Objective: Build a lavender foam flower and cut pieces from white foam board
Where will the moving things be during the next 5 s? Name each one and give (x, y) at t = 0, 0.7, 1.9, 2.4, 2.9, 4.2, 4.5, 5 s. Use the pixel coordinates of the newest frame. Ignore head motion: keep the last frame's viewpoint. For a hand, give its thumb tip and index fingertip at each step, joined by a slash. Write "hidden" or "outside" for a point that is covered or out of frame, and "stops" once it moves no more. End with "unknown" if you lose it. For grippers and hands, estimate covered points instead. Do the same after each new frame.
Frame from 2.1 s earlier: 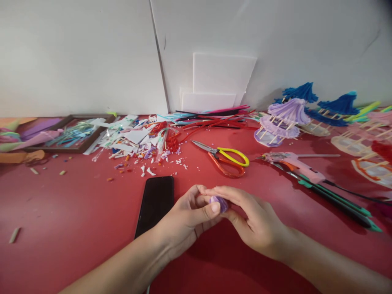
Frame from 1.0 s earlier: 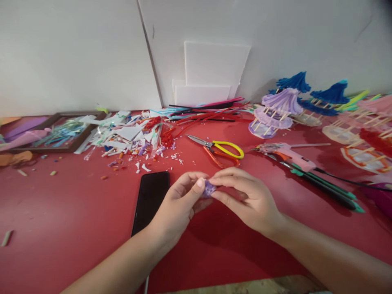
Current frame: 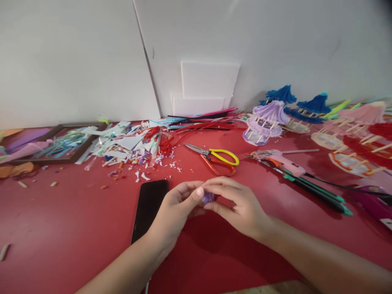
small lavender flower bud: (208, 197) (286, 89) (278, 93) (278, 94) hidden (216, 177) (212, 187) (213, 190)
left hand: (206, 189)/(206, 185) (190, 182)/(189, 174) (192, 179)/(186, 191) (179, 178)/(178, 189) (186, 186)/(185, 175) (215, 188)/(209, 167) (214, 195)/(214, 182) (217, 199)/(214, 183)
right hand: (210, 200)/(201, 189) (285, 83)/(283, 86) (278, 94)/(274, 95) (279, 90)/(276, 90) unknown

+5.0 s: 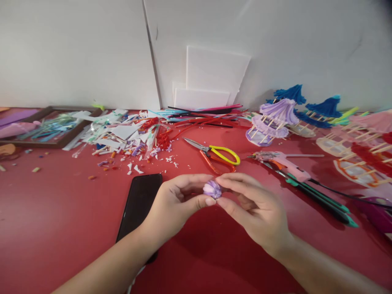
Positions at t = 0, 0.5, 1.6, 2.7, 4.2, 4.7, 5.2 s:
small lavender flower bud: (212, 190) (209, 191) (202, 180) (232, 156) (209, 182) (207, 186) (207, 186)
left hand: (215, 201)/(214, 182) (214, 200)/(214, 185) (207, 188)/(197, 166) (224, 196)/(214, 166) (210, 181)/(213, 176) (210, 180)/(212, 181) (211, 179)/(211, 180)
right hand: (220, 198)/(215, 184) (218, 195)/(214, 192) (210, 196)/(207, 181) (225, 160)/(224, 154) (216, 186)/(206, 180) (212, 187)/(205, 183) (212, 186)/(208, 186)

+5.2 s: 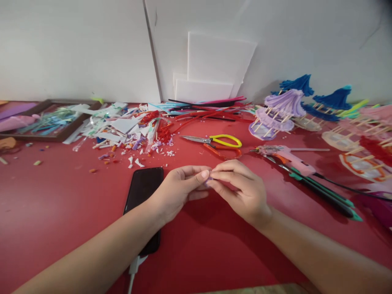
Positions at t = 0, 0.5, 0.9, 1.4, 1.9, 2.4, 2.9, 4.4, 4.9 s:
left hand: (213, 172)/(212, 173) (210, 171)/(212, 177) (217, 184)/(218, 178) (215, 179)/(217, 173) (216, 184)/(218, 177) (217, 187)/(217, 180) (214, 179)/(213, 172) (219, 186)/(215, 177) (214, 179)/(208, 173)
right hand: (213, 179)/(210, 179) (212, 184)/(208, 175) (212, 189)/(207, 178) (213, 186)/(208, 171) (216, 184)/(208, 178) (215, 187)/(206, 181) (219, 179)/(210, 175) (232, 167)/(224, 165) unknown

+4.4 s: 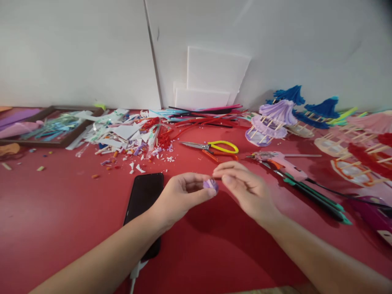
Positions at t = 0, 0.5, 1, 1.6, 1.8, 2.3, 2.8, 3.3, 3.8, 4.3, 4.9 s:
small lavender flower bud: (211, 186) (208, 183) (200, 178) (214, 217) hidden hidden (289, 166) (296, 166) (300, 164) (294, 163) hidden
lavender two-tier model pavilion: (270, 123) (265, 124) (260, 126) (249, 203) (265, 232) (268, 239) (235, 189) (230, 186) (229, 186) (232, 188) (234, 185)
left hand: (217, 191)/(213, 183) (212, 185)/(207, 179) (198, 177)/(200, 169) (214, 212)/(212, 193) (259, 251)/(233, 206) unknown

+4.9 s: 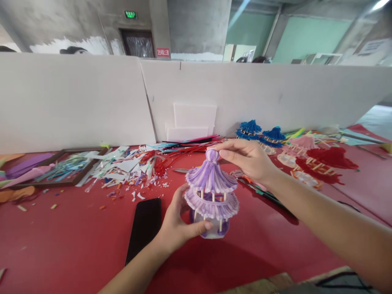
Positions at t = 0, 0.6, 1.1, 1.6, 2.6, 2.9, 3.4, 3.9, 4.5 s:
small lavender flower bud: (212, 155) (188, 111) (197, 109) (210, 152) (222, 152) (222, 152) (222, 152) (221, 159) (215, 151)
lavender two-tier model pavilion: (211, 198) (192, 167) (194, 166) (202, 204) (209, 204) stops
pink hot glue gun: hidden hidden hidden hidden (249, 176) (249, 172) (248, 156) (254, 157) (257, 157)
left hand: (209, 223)/(191, 186) (189, 188)/(168, 159) (194, 190)/(168, 155) (204, 231)/(185, 184) (227, 185)/(225, 180) (229, 185)/(227, 174) (224, 167)/(228, 183) (218, 155)/(216, 153) (220, 149)/(219, 148)
right hand: (218, 153)/(213, 150) (238, 58)/(192, 115) (199, 122)/(199, 119) (210, 151)/(209, 154) (250, 181)/(262, 183) (252, 178)/(254, 177) (248, 165)/(252, 163) (249, 161)/(251, 160) (246, 158)/(250, 160)

